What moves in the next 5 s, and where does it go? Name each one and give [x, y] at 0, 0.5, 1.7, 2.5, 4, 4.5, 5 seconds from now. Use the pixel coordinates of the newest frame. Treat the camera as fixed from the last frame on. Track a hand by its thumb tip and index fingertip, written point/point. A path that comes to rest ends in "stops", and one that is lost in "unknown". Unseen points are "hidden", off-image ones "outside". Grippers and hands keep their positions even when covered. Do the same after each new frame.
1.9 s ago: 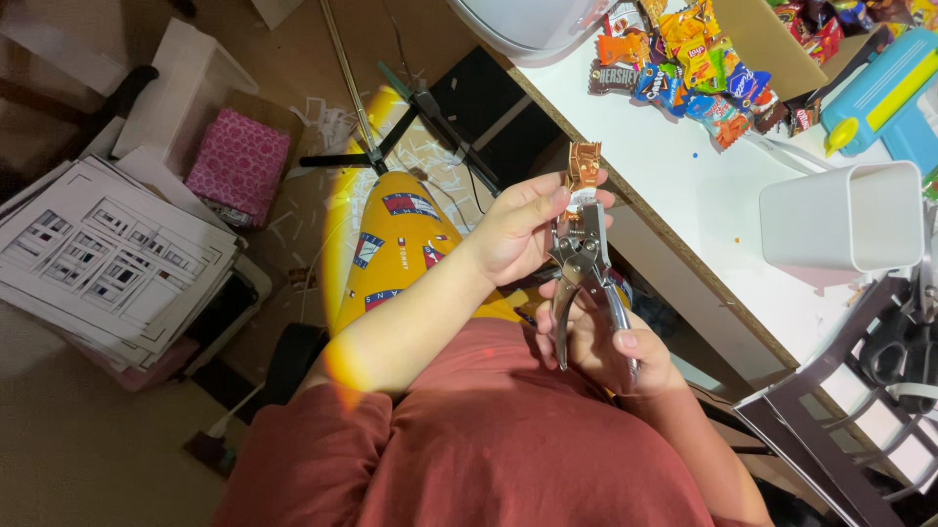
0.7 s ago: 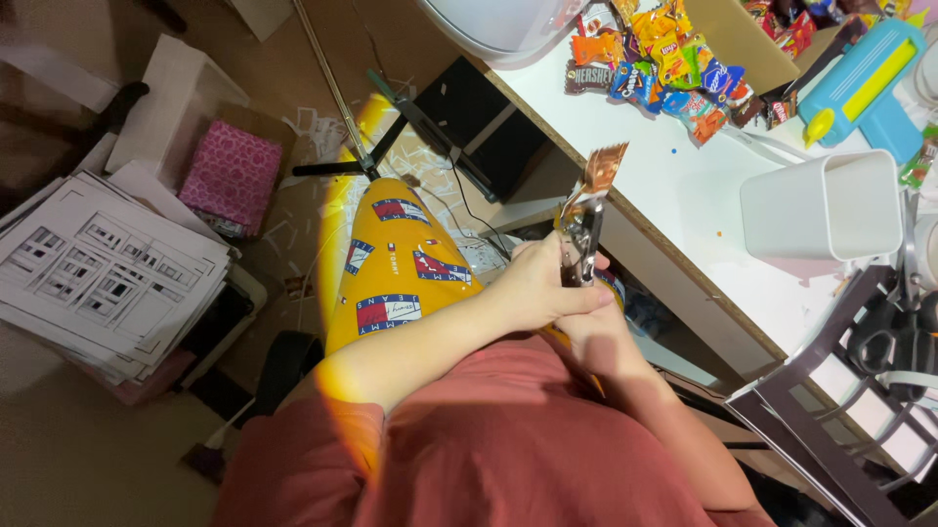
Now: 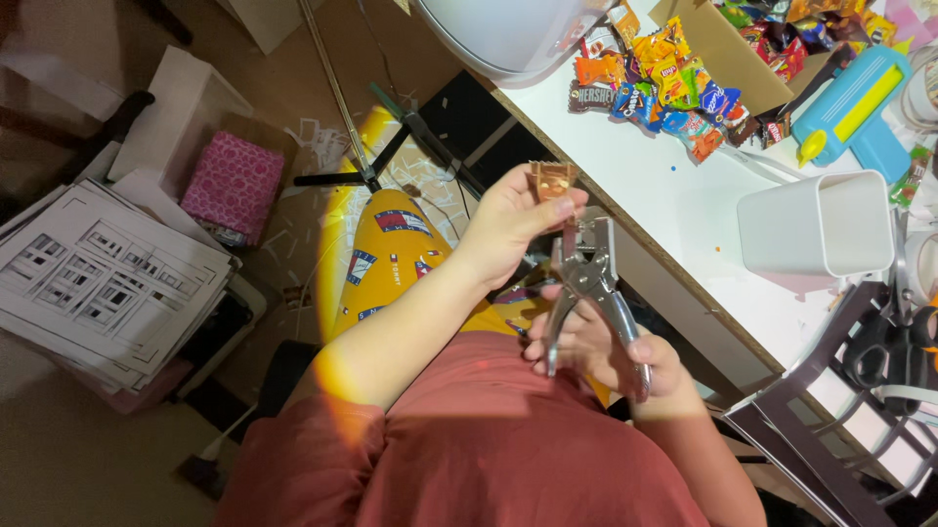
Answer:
metal eyelet punch pliers: [589, 274] [674, 217] [704, 182] stops
brown and white mini snack packet: [554, 187] [545, 166] [575, 216] [601, 201] [633, 79] stops
red mini Pringles packet: hidden hidden hidden hidden [616, 159] [570, 218] [576, 234]
left hand: [573, 209]/[570, 181] [535, 189]/[539, 180] [587, 234]/[586, 197] [579, 237]/[575, 193] [568, 201]/[597, 197] [568, 212]/[593, 180] [578, 256]/[595, 218]
right hand: [638, 364]/[546, 298] [657, 289]/[712, 216] [610, 238]/[609, 225] [639, 193]/[640, 188] [643, 226]/[641, 186] [592, 277]/[588, 250] [591, 271]/[589, 270]

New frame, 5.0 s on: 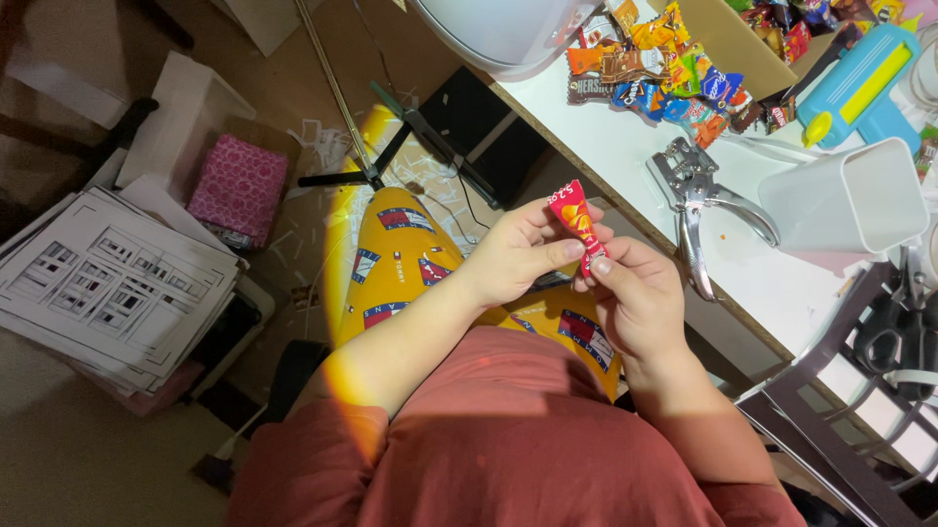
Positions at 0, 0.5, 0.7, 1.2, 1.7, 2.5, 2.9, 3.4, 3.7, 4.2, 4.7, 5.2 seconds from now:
metal eyelet punch pliers: [695, 186] [689, 193] [685, 191] [695, 204] [792, 217] [589, 279] [565, 280] [573, 279] [577, 272] [583, 273] [591, 270] [592, 270]
red mini Pringles packet: [579, 225] [560, 220] [562, 218] [568, 219] [593, 253] [538, 196] [545, 185] [566, 200] [569, 197] [570, 197] [563, 193] [579, 205]
left hand: [581, 248]/[598, 209] [564, 238]/[579, 209] [559, 234]/[579, 207] [579, 245]/[570, 215] [599, 269]/[613, 243] [541, 198]/[554, 174] [544, 200]/[561, 160] [562, 219]/[582, 178] [566, 215]/[588, 178] [565, 212]/[582, 176] [563, 207]/[576, 174] [578, 228]/[586, 195]
right hand: [595, 262]/[593, 262] [669, 234]/[723, 176] [653, 263]/[711, 177] [673, 276]/[721, 180] [813, 325]/[717, 221] [667, 371]/[562, 272] [656, 376]/[545, 280] [658, 371]/[543, 283] [671, 363]/[554, 302] [678, 359]/[562, 310] [704, 369]/[565, 286] [718, 360]/[568, 285]

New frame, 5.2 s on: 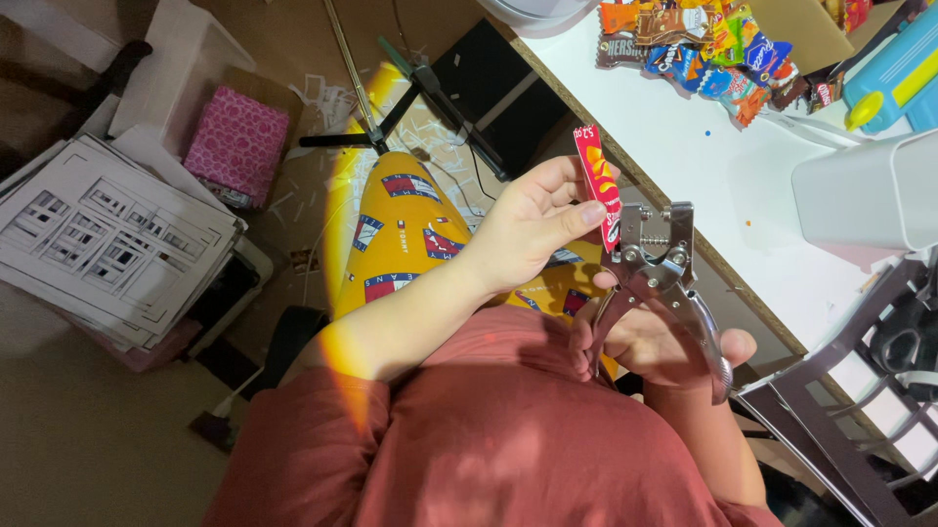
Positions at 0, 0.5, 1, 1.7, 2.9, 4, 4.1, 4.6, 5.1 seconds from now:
metal eyelet punch pliers: [652, 274] [659, 265] [641, 293] [649, 302] [634, 309] [639, 309] [641, 309] [620, 317] [607, 289]
red mini Pringles packet: [599, 183] [585, 195] [597, 200] [611, 222] [602, 219] [604, 229] [606, 229] [604, 232] [617, 211]
left hand: [597, 207]/[608, 172] [597, 224]/[603, 181] [588, 213]/[617, 207] [600, 231]/[630, 224] [590, 232]/[616, 223] [594, 244]/[624, 237] [595, 243]/[624, 238] [586, 248]/[624, 248] [578, 244]/[614, 245]
right hand: [740, 360]/[582, 269] [754, 338]/[589, 274] [738, 346]/[591, 285] [740, 357]/[586, 285] [720, 405]/[557, 296] [732, 371]/[587, 317] [728, 374]/[585, 316] [703, 407]/[576, 337] [665, 404]/[560, 299]

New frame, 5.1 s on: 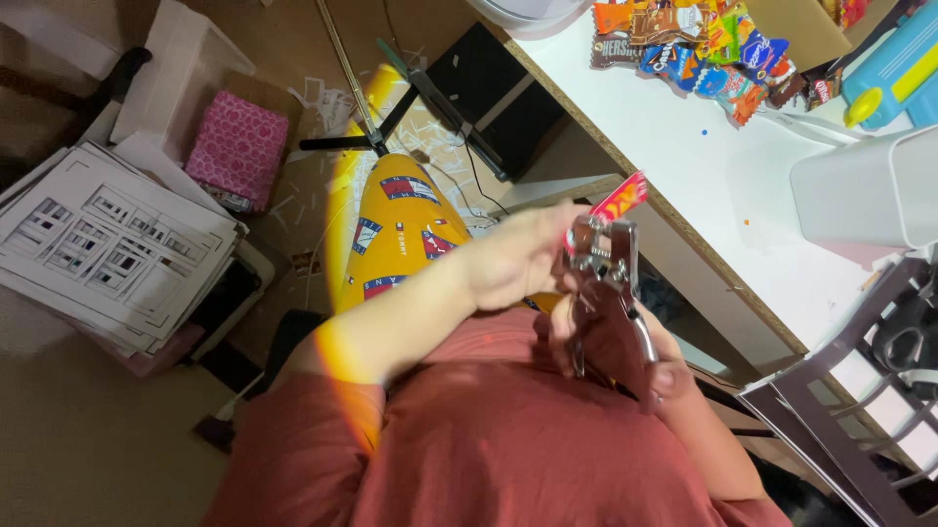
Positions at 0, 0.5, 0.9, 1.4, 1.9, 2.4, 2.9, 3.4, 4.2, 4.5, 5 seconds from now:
metal eyelet punch pliers: [604, 284] [588, 246] [605, 257] [597, 261] [601, 259] [616, 263] [711, 198] [703, 143] stops
red mini Pringles packet: [613, 206] [611, 188] [630, 203] [624, 197] [611, 190] [599, 199] [608, 142] [622, 159] [623, 163] [618, 165] [614, 166]
left hand: [575, 240]/[611, 241] [614, 278]/[587, 210] [610, 254]/[589, 213] [578, 204]/[573, 211] [585, 208]/[581, 217] [583, 209]/[574, 215] [558, 168]/[562, 171] [570, 179]/[569, 183] stops
right hand: [663, 399]/[557, 295] [570, 344]/[550, 303] [562, 359]/[553, 301] [552, 347]/[543, 281] [591, 369]/[552, 260] [665, 370]/[573, 256] [667, 294]/[706, 204] [681, 221]/[727, 145] [816, 184]/[862, 216] [807, 187]/[859, 218] [860, 190]/[855, 185]

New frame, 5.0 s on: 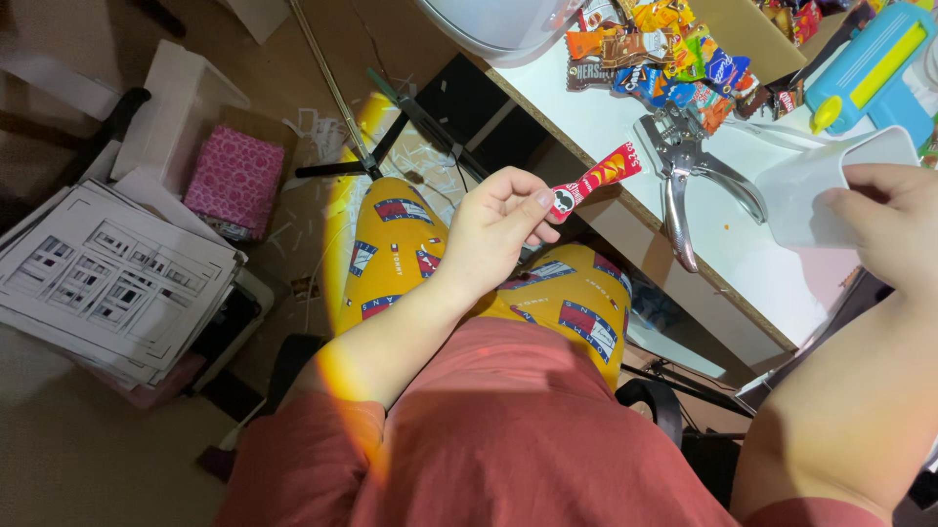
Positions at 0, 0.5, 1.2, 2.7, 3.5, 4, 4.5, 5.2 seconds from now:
left hand: [551, 195]/[552, 199] [553, 196]/[554, 200] [565, 200]/[570, 200] [563, 212]/[570, 212] [569, 218]/[577, 221] [568, 215]/[578, 219] [584, 228]/[592, 238] [592, 232]/[556, 183]
right hand: [832, 191]/[827, 187] [869, 180]/[867, 162] [696, 208]/[702, 199] [589, 217]/[591, 220] [590, 222]/[589, 220] [581, 230]/[584, 221] [588, 231]/[591, 230] [594, 243]/[590, 242]

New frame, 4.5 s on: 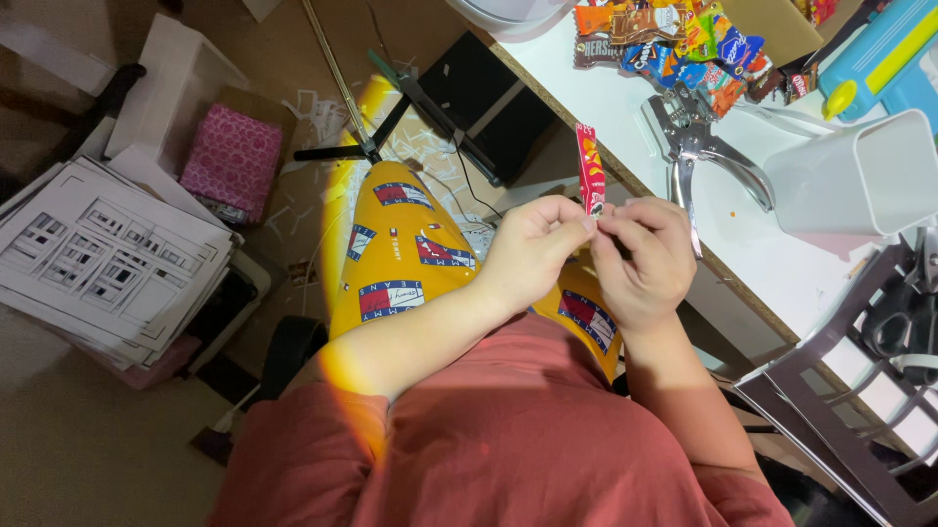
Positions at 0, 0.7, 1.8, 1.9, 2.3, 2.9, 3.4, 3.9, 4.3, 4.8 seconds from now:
metal eyelet punch pliers: [690, 139] [690, 139] [690, 139] [690, 139] [690, 139] [690, 139] [689, 157] [588, 259] [579, 259] [577, 259]
red mini Pringles packet: [591, 173] [595, 179] [570, 187] [566, 185] [573, 196] [547, 178] [528, 148] [547, 142] [556, 147] [559, 151]
left hand: [593, 216]/[601, 226] [601, 220]/[565, 169] [588, 203]/[596, 199] [586, 201]/[595, 197] [589, 210]/[596, 199] [568, 192]/[579, 163] [550, 162]/[559, 139] [563, 155]/[580, 128] [565, 168]/[587, 135] [563, 171]/[587, 137]
right hand: [597, 218]/[601, 218] [603, 231]/[598, 230] [587, 231]/[585, 234] [586, 231]/[583, 232] [592, 234]/[587, 238] [664, 201]/[726, 138] [664, 249]/[707, 153] [677, 358]/[558, 290] [678, 361]/[555, 283] [684, 374]/[560, 265]

